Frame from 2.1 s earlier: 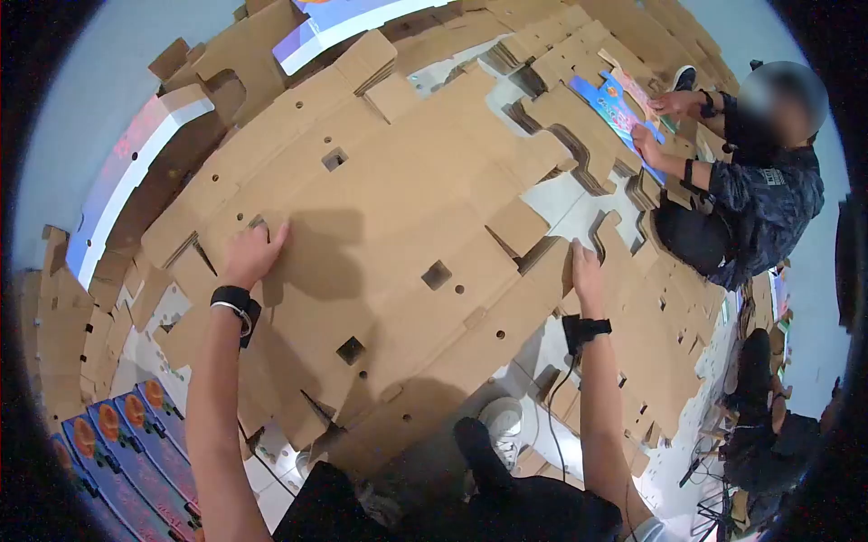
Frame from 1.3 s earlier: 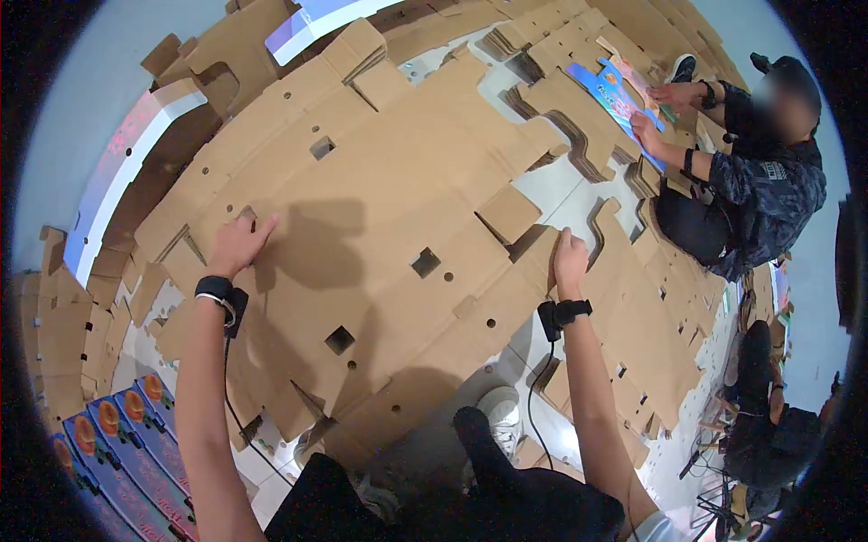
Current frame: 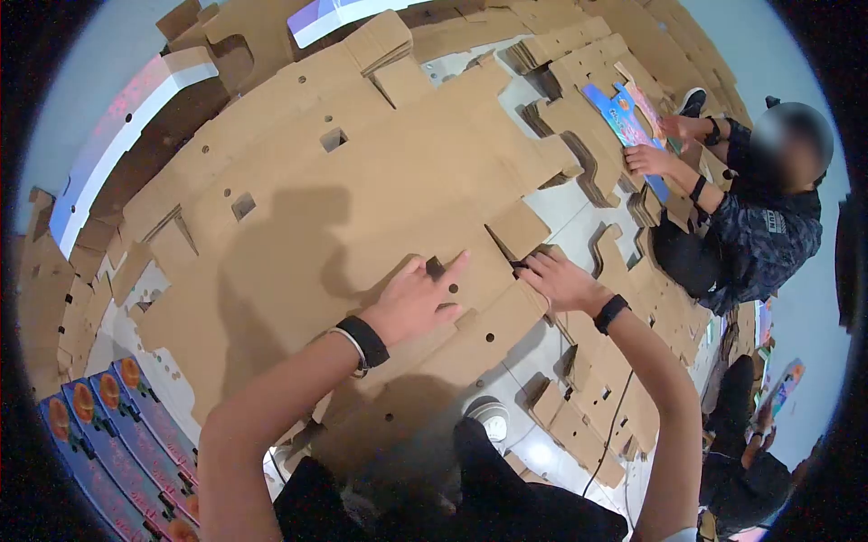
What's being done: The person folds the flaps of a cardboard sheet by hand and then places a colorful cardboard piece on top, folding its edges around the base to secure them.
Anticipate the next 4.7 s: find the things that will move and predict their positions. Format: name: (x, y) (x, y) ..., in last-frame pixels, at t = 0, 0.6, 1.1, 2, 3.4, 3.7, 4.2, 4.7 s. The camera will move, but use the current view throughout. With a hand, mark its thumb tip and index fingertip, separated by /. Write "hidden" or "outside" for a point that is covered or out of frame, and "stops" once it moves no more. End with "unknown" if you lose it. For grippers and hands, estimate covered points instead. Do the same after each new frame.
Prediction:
right hand: (539, 294)/(521, 270) (541, 295)/(521, 267) (542, 293)/(523, 268) (455, 315)/(466, 340) (363, 486)/(382, 487) (383, 471)/(402, 462) (423, 371)/(437, 386) (520, 358)/(505, 377)

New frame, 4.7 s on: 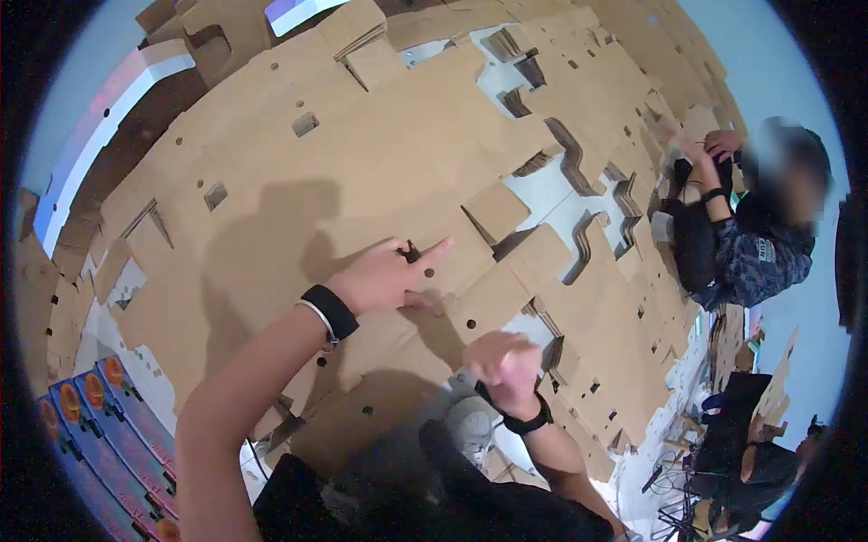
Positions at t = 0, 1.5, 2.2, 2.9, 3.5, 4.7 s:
right hand: (494, 352)/(480, 372) (568, 225)/(565, 249) (504, 184)/(507, 214) (430, 376)/(437, 390) (367, 457)/(374, 456) (349, 471)/(372, 472)

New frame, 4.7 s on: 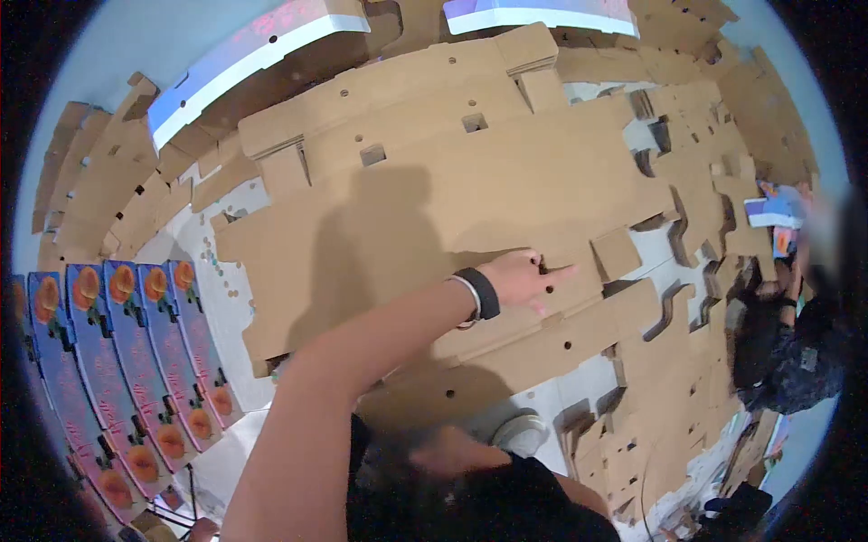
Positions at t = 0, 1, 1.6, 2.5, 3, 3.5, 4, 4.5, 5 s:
left hand: (542, 313)/(576, 267) (547, 315)/(578, 273) (549, 303)/(574, 269) (560, 297)/(536, 294) (558, 303)/(535, 289) (555, 308)/(537, 291) (555, 309)/(536, 289) (547, 322)/(529, 298) (547, 320)/(529, 297)
right hand: (407, 445)/(424, 453) (532, 344)/(541, 370) (588, 318)/(580, 348) (632, 285)/(633, 279) (642, 280)/(642, 291) (647, 271)/(635, 291) (646, 276)/(637, 301) (645, 289)/(634, 313) (683, 263)/(670, 289)

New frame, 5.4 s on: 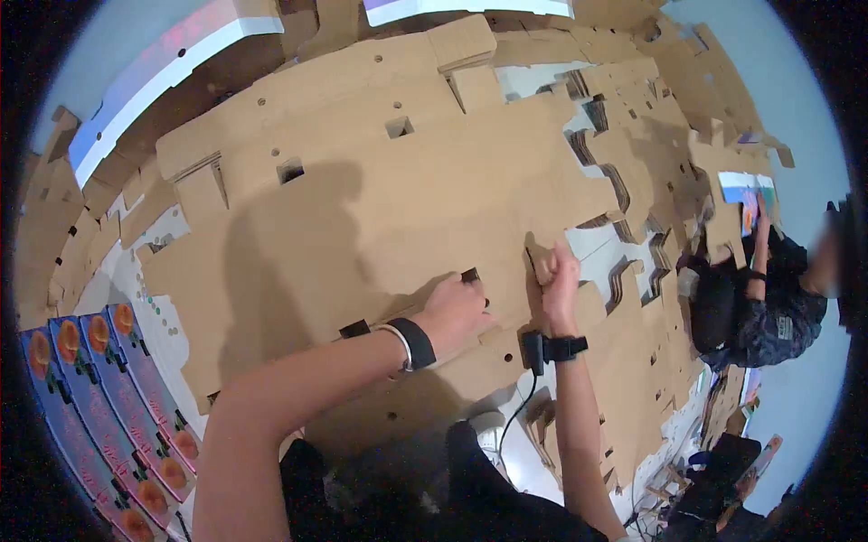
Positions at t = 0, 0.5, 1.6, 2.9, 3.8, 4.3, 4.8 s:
left hand: (489, 320)/(470, 298) (475, 312)/(469, 306) (209, 209)/(197, 205) (215, 242)/(211, 227) (219, 240)/(214, 227) stops
right hand: (561, 243)/(563, 272) (512, 320)/(520, 353) (370, 476)/(395, 479) (327, 468)/(354, 470) (303, 469)/(328, 483) (296, 486)/(313, 483) (262, 408)/(288, 422)

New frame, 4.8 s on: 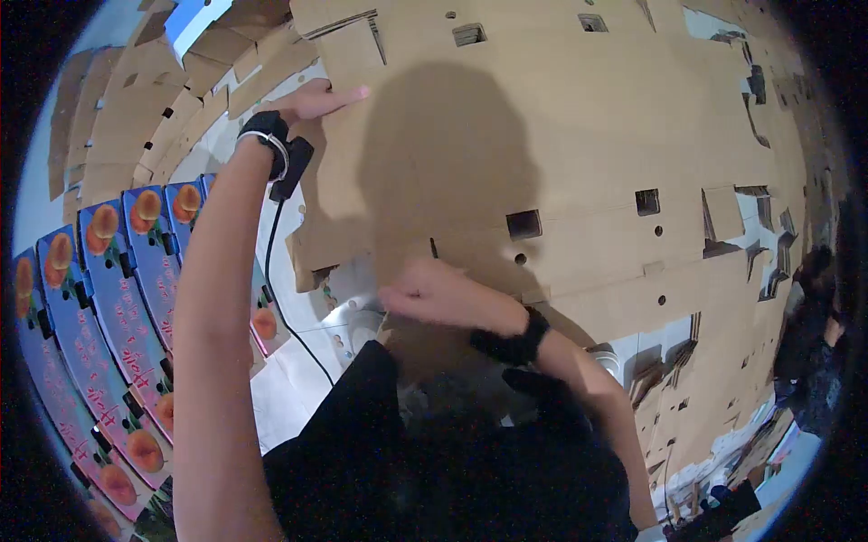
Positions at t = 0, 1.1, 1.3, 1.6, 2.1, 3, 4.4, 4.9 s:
stack of flat brown die-cut cardboard sheets: (562, 117) (557, 118) (562, 116) (563, 109) (499, 65) (473, 14) (558, 88) (568, 67)
left hand: (368, 91)/(354, 92) (373, 89)/(354, 94) (368, 83)/(351, 93) (348, 51)/(343, 81) (338, 41)/(331, 68) (343, 49)/(333, 61) (342, 34)/(337, 54) (340, 38)/(338, 57)
right hand: (385, 291)/(412, 312) (662, 249)/(656, 285) (665, 226)/(664, 267) (635, 10)/(652, 44) outside outside outside outside/(686, 9)

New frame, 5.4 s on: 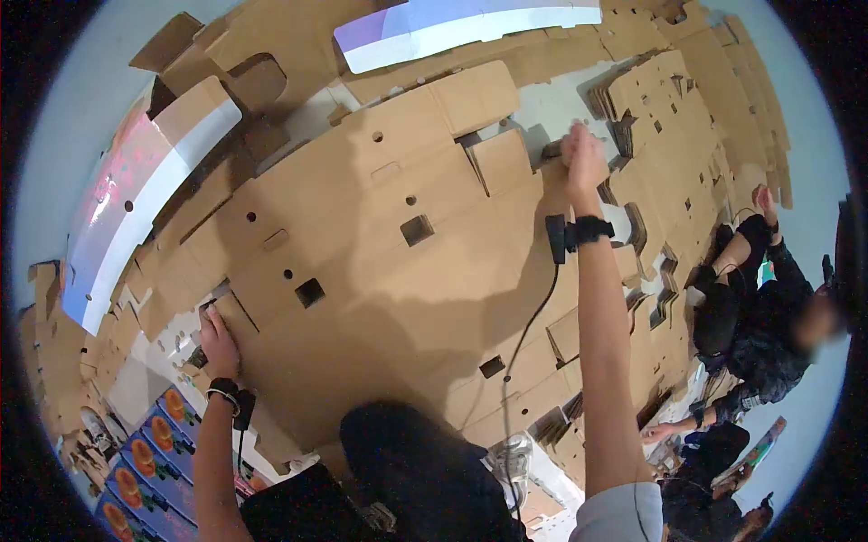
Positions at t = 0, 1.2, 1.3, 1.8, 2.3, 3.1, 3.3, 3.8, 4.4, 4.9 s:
stack of flat brown die-cut cardboard sheets: (396, 332) (395, 322) (395, 320) (397, 322) (406, 322) (412, 319) (409, 325) (396, 309) (406, 333) (410, 353)
left hand: (212, 310)/(211, 307) (213, 317)/(205, 309) (214, 316)/(205, 306) (212, 311)/(210, 311) (212, 309)/(213, 300) (207, 310)/(208, 300) (208, 308)/(207, 300) (204, 305)/(205, 299) (199, 295)/(217, 282) (199, 333)/(196, 327)
right hand: (573, 129)/(578, 153) (567, 131)/(562, 137) (566, 131)/(561, 136) (562, 137)/(561, 138) (589, 164)/(596, 145) (597, 222)/(606, 206) (599, 238)/(618, 219) (520, 360)/(525, 332) (502, 400)/(491, 386) (474, 397)/(485, 387)

